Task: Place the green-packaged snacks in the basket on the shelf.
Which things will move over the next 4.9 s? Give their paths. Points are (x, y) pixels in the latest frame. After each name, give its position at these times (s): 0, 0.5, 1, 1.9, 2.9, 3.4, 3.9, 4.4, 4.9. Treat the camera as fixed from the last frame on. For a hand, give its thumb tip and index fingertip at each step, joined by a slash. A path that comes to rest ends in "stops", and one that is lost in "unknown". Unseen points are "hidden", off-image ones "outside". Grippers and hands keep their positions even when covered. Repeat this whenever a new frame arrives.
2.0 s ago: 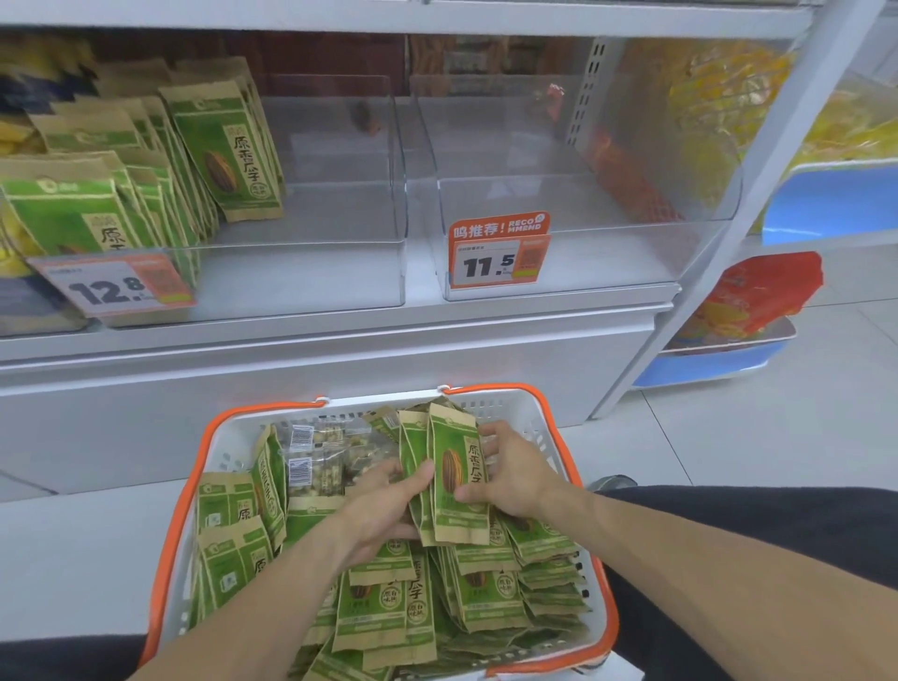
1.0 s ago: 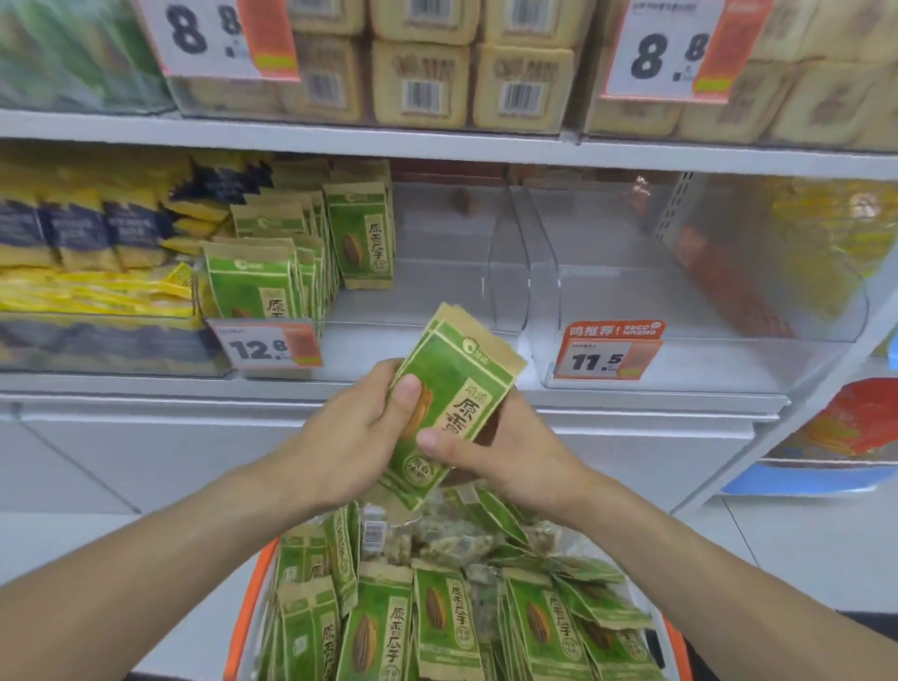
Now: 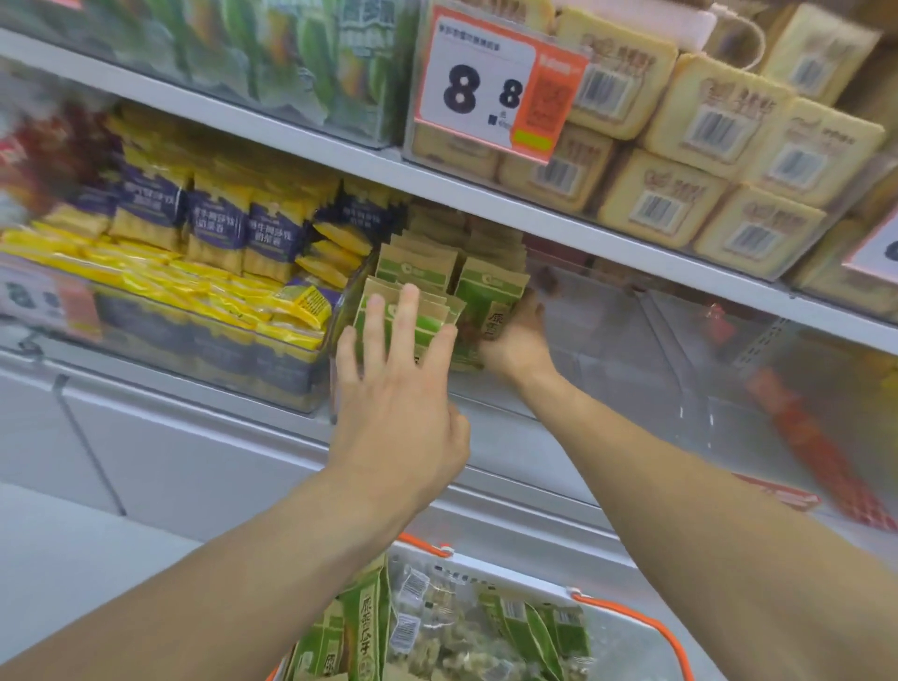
left hand: (447, 401)/(450, 314) (452, 403)/(453, 320) (445, 402)/(442, 344) outside outside outside outside outside outside
right hand: (460, 327)/(506, 298) (473, 329)/(489, 324) (551, 344)/(562, 322) outside outside outside outside outside outside

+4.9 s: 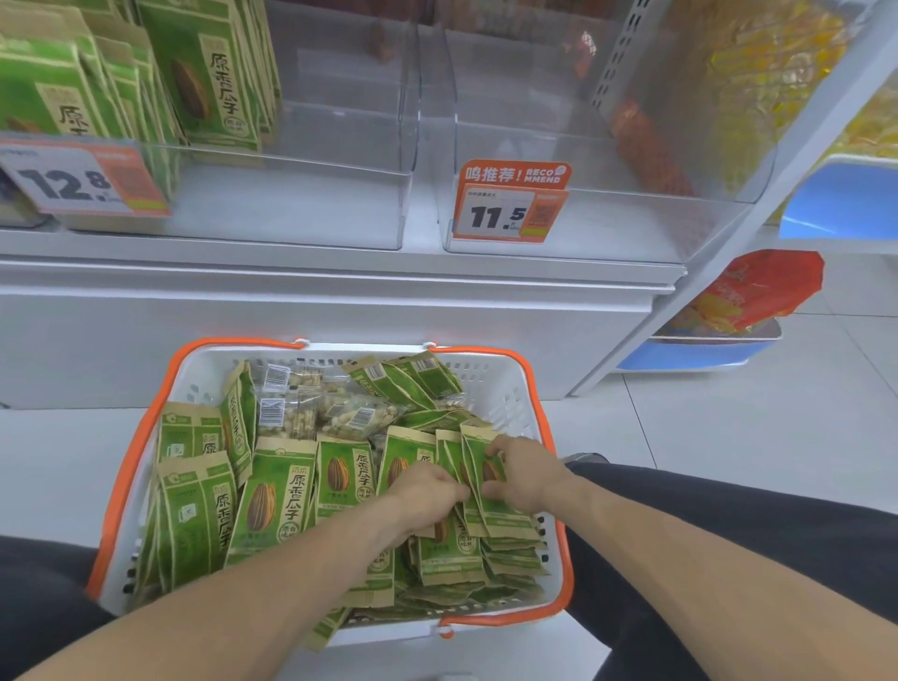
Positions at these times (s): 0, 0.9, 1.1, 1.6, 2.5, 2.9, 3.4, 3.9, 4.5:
bunch of green sunflower seed packets: (456, 480) (422, 459) (392, 409) (339, 293) outside (194, 58) (223, 98) (203, 100) (190, 79)
left hand: (467, 490)/(463, 496) (438, 414)/(423, 429) (404, 354)/(390, 376) (364, 288)/(341, 241) (102, 74)/outside (109, 156)/(20, 18) (107, 156)/(22, 17) (104, 144)/(16, 5) (111, 146)/(17, 3)
right hand: (479, 487)/(489, 449) (412, 466)/(438, 426) (377, 420)/(428, 367) (330, 300)/(371, 237) (225, 30)/outside (210, 56)/(243, 57) (224, 88)/(264, 74) (169, 93)/(226, 67) (183, 112)/(227, 56)

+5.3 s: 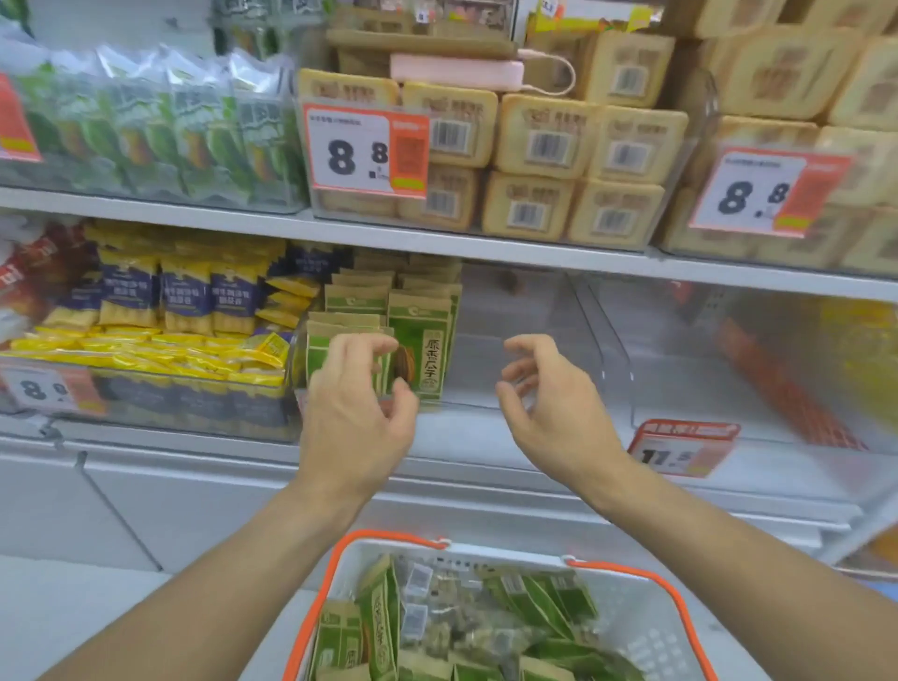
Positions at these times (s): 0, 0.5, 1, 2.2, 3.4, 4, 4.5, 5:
bunch of green sunflower seed packets: hidden outside outside outside (631, 565) (537, 399) (439, 366) (409, 367)
left hand: (397, 383)/(396, 352) outside/(525, 676) outside outside (644, 571)/(594, 531) (515, 446)/(486, 376) (348, 400)/(341, 326) (353, 405)/(343, 329)
right hand: (501, 384)/(504, 346) outside outside outside (650, 569)/(610, 550) (559, 392)/(536, 379) (423, 371)/(450, 332) (411, 375)/(437, 343)

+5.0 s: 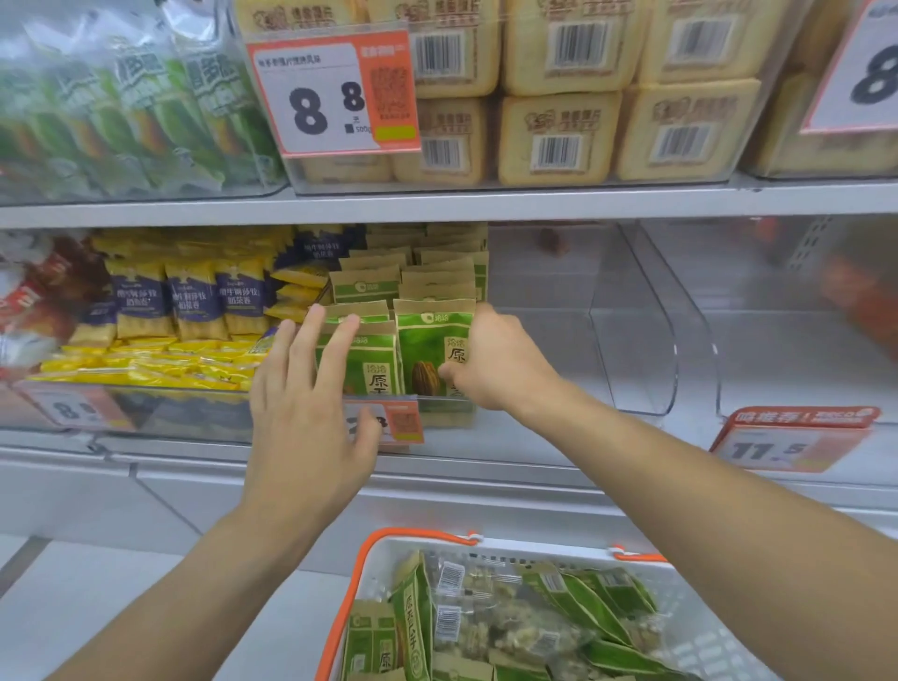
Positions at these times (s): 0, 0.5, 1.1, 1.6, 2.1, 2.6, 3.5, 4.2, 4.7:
left hand: (371, 412)/(351, 325) (358, 293)/(369, 298) (370, 306)/(363, 304) (355, 291)/(356, 290) (361, 310)/(352, 296) (349, 283)/(350, 287) (400, 386)/(375, 310) (395, 367)/(372, 286) (412, 317)/(369, 259)
right hand: (439, 368)/(468, 327) (447, 354)/(465, 269) (451, 354)/(461, 278) (449, 356)/(459, 280) (449, 358)/(461, 283) (448, 359)/(460, 284) (441, 384)/(476, 319) (446, 364)/(475, 303) (459, 375)/(473, 309)

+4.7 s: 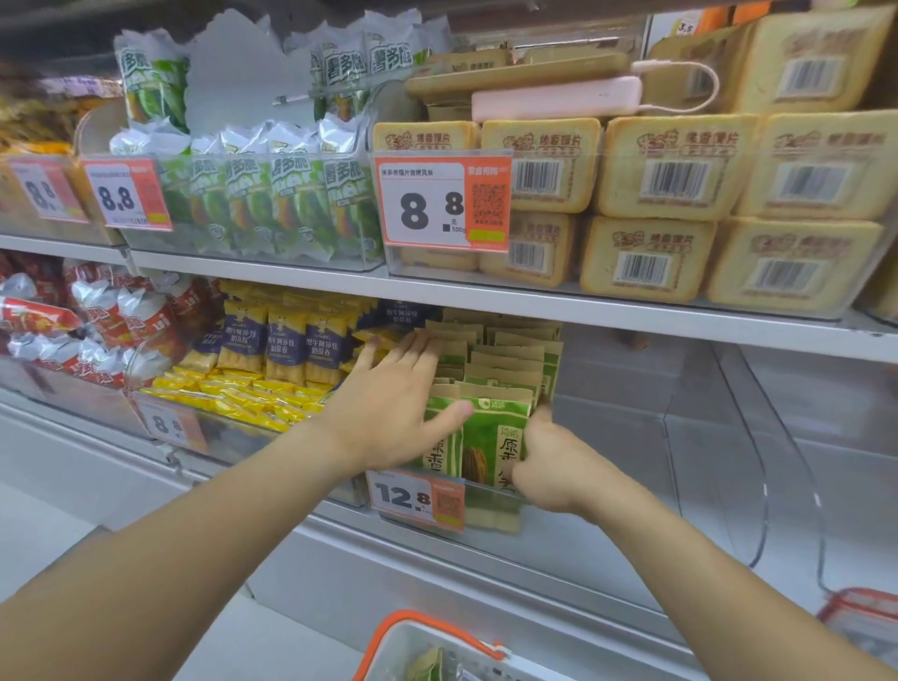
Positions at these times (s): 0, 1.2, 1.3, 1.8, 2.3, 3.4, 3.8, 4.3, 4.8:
bunch of green sunflower seed packets: (494, 449) (485, 434) stops
bunch of green sunflower seed packets: hidden outside outside outside outside outside outside (568, 655) (509, 579)
left hand: (471, 400)/(441, 334) outside outside outside outside outside outside outside/(577, 612) (498, 572)/(484, 532)
right hand: (509, 465)/(534, 397) outside outside outside outside outside outside outside/(654, 654) (492, 606)/(531, 530)

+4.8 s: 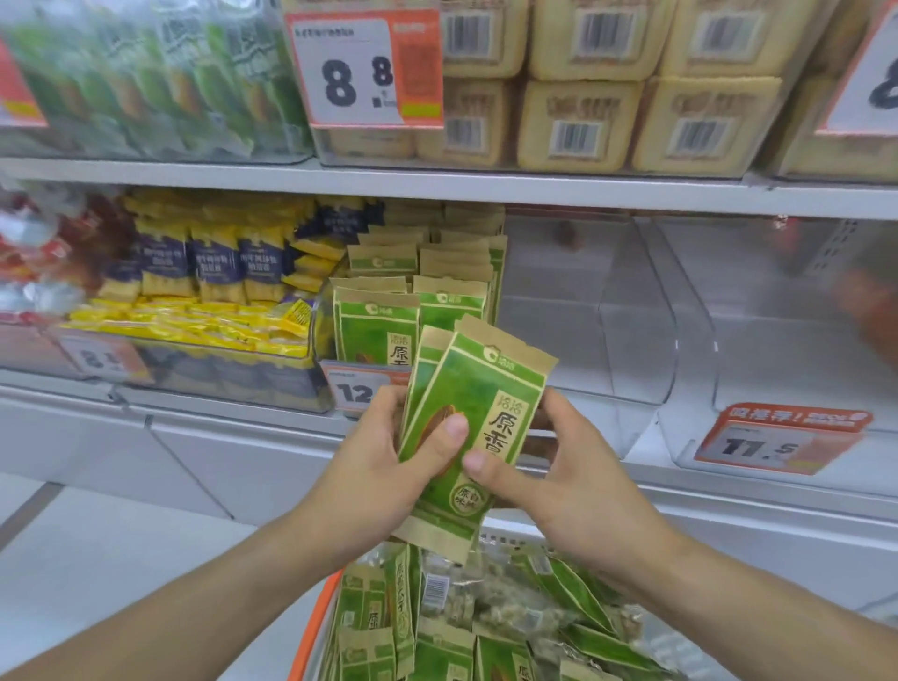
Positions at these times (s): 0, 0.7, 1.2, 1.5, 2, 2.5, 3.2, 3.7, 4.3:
bunch of green sunflower seed packets: (470, 435) (482, 309) (462, 356) (451, 360) (436, 355) (447, 359) (454, 361) (435, 350) (442, 371)
left hand: (460, 428)/(445, 405) (404, 388)/(404, 330) (388, 396)/(383, 330) (391, 371)/(380, 302) (400, 339)/(387, 279) (418, 332)/(411, 275) (419, 339)/(426, 277) (384, 325)/(361, 278) (393, 362)/(365, 311)
right hand: (457, 456)/(487, 395) (461, 358)/(494, 282) (460, 339)/(488, 299) (452, 335)/(481, 330) (430, 355)/(481, 270) (419, 373)/(445, 287) (425, 368)/(436, 299) (428, 355)/(477, 344) (479, 382)/(499, 370)

